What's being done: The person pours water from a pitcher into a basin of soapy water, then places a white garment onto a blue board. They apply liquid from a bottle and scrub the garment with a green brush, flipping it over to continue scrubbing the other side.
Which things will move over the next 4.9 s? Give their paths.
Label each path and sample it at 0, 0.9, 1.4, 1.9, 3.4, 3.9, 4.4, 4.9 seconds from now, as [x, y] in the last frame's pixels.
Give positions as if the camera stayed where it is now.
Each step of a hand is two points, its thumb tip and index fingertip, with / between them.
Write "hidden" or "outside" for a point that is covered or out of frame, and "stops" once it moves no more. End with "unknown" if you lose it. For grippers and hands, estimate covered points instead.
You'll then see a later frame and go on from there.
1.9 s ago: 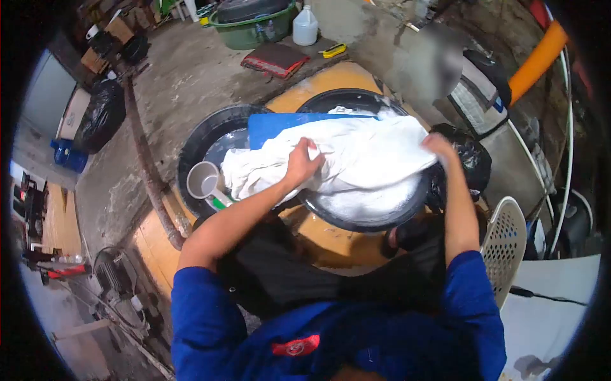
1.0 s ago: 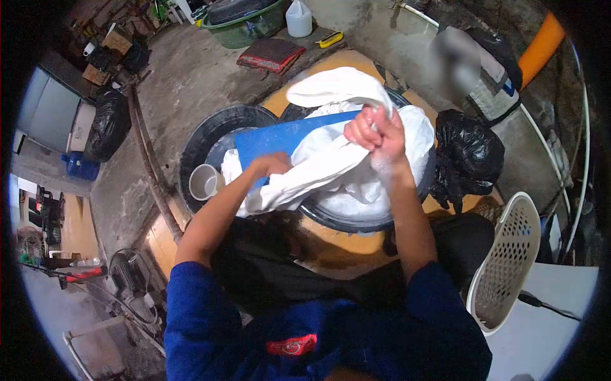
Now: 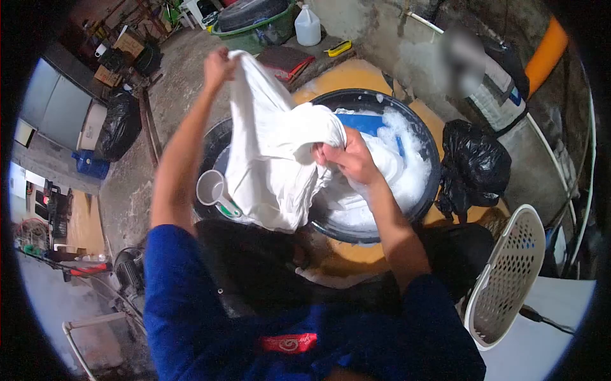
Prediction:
white garment: [277, 157] [285, 170] [287, 179] [283, 186] [292, 147] [304, 166] [313, 175] [320, 172]
left hand: [238, 58]/[233, 57] [239, 143]/[236, 142] [294, 167]/[277, 138] [219, 169]/[223, 168] [257, 106]/[254, 105] [286, 135]/[283, 129] [259, 173]/[258, 165] [251, 163]/[247, 153]
right hand: [321, 149]/[317, 147] [269, 60]/[271, 74] [269, 95]/[267, 105] [347, 173]/[359, 146] [301, 179]/[303, 169] [390, 164]/[393, 158] [367, 141]/[371, 135] [418, 141]/[423, 134]

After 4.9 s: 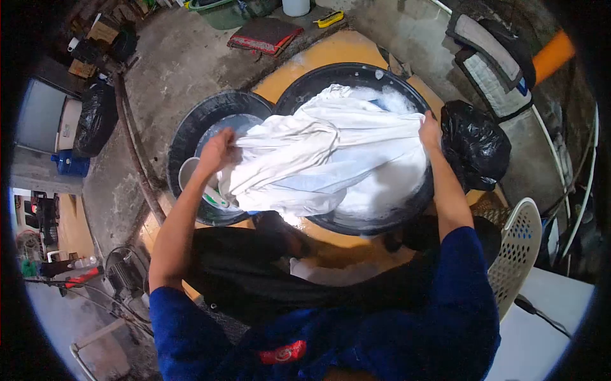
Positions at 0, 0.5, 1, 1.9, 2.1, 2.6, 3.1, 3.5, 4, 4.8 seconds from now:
white garment: [315, 157] [307, 153] [304, 150] [296, 157] [292, 164] [282, 156] [303, 154] [301, 157] [309, 160] [305, 159]
left hand: [236, 151]/[231, 140] [279, 204]/[287, 188] [259, 191]/[266, 185] [236, 230]/[255, 211] [243, 230]/[257, 216] [251, 240]/[248, 238] [248, 148]/[242, 140] [192, 119]/[187, 115] [229, 169]/[228, 169] [199, 152]/[198, 153]
right hand: [420, 123]/[425, 115] [341, 104]/[342, 96] [347, 101]/[344, 90] [339, 90]/[337, 82] [245, 147]/[242, 129] [292, 73]/[296, 67] [324, 188]/[323, 168] [384, 197]/[382, 193] [294, 203]/[290, 197] [317, 195]/[313, 194]

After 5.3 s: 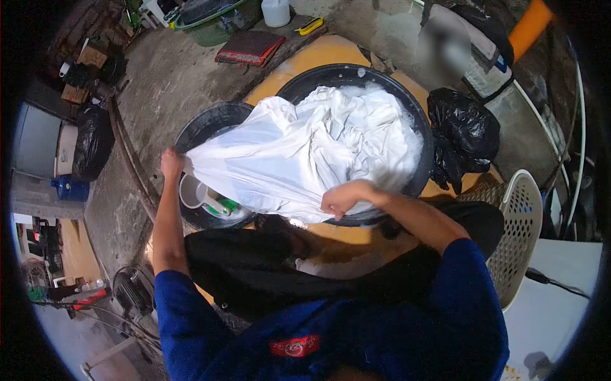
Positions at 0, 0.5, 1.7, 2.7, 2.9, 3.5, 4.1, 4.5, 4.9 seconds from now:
white garment: [301, 154] [319, 153] [311, 149] [304, 145] [307, 144] [313, 147] stops
left hand: [179, 156]/[175, 152] [229, 143]/[233, 125] [262, 147]/[257, 140] [226, 143]/[214, 143] [217, 134]/[208, 136] [220, 118]/[217, 117] [210, 118]/[204, 119] [241, 121]/[234, 129] [229, 118]/[226, 121]
right hand: [338, 217]/[334, 213] [400, 152]/[402, 147] [311, 103]/[317, 102] [302, 128]/[302, 118] [252, 190]/[251, 179] [297, 187]/[299, 186] [384, 137]/[387, 130] [354, 109]/[359, 106] [358, 75]/[361, 73]

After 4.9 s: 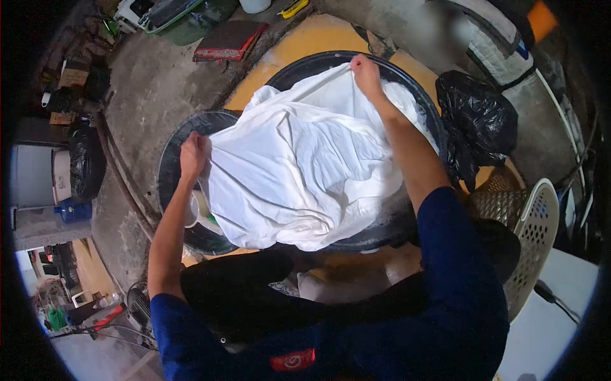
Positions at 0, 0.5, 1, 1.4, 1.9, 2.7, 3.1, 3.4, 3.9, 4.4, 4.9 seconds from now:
white garment: [307, 160] [309, 165] [313, 170] [316, 175] [306, 173] [309, 178] [310, 173] [311, 164] stops
left hand: [202, 139]/[200, 142] [258, 239]/[267, 225] [247, 254]/[254, 233] [244, 266]/[257, 248] [232, 246]/[221, 234] [192, 236]/[189, 227] [378, 229]/[361, 197] [383, 229]/[380, 212] [392, 207]/[381, 190] [408, 193]/[397, 174] [409, 201]/[399, 182]
right hand: [352, 65]/[355, 62] [386, 140]/[389, 138] [390, 140]/[395, 135] [399, 168]/[390, 162] [324, 228]/[313, 221] [358, 230]/[356, 231] [384, 120]/[379, 113] [382, 108]/[374, 95] [385, 97]/[379, 83] [378, 98]/[367, 86] [370, 98]/[365, 84]

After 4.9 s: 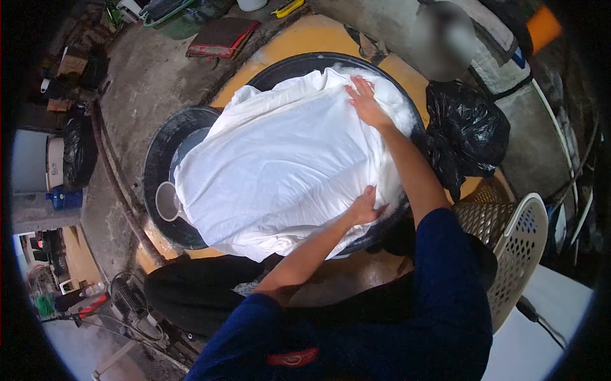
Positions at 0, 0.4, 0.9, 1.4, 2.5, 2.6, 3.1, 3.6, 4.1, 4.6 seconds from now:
white garment: [288, 164] [286, 167] [280, 168] [275, 173] [289, 170] [290, 170] [293, 169] [282, 171] [234, 202] [305, 223]
left hand: [385, 208]/[376, 188] [345, 220]/[329, 205] [266, 181]/[264, 171] [183, 157]/[186, 162] [193, 151]/[194, 154] [190, 150]/[192, 156] [210, 171]/[204, 150] [208, 171]/[199, 148] [177, 221]/[181, 226] [187, 206]/[185, 202]
right hand: [352, 101]/[347, 87] [293, 109]/[288, 109] [279, 108]/[281, 93] [234, 257]/[221, 247] [320, 224]/[318, 212] [321, 228]/[319, 218] [220, 193]/[208, 169] [349, 114]/[353, 96] [386, 146]/[387, 138] [502, 290]/[498, 283]

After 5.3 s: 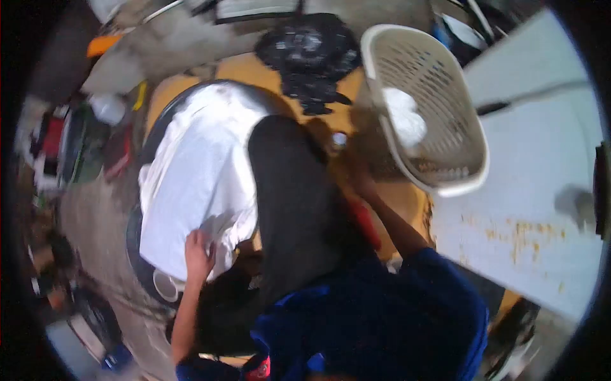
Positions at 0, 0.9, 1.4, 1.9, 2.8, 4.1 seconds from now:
white garment: [199, 181] [182, 204] [192, 196] [173, 214] [171, 219] [171, 219]
small clear bottle with blue label: [341, 157] [195, 77] [221, 130] [204, 146] [183, 178] [201, 137]
left hand: [212, 244]/[203, 231] [240, 223]/[237, 215] [231, 210]/[231, 209] [149, 265]/[146, 266] [142, 276]/[147, 277] [141, 267]/[147, 274]
right hand: [347, 178]/[355, 164] [208, 89]/[195, 71] [230, 121]/[222, 115] [219, 143]/[208, 131] [194, 177]/[180, 164] [213, 141]/[201, 125]

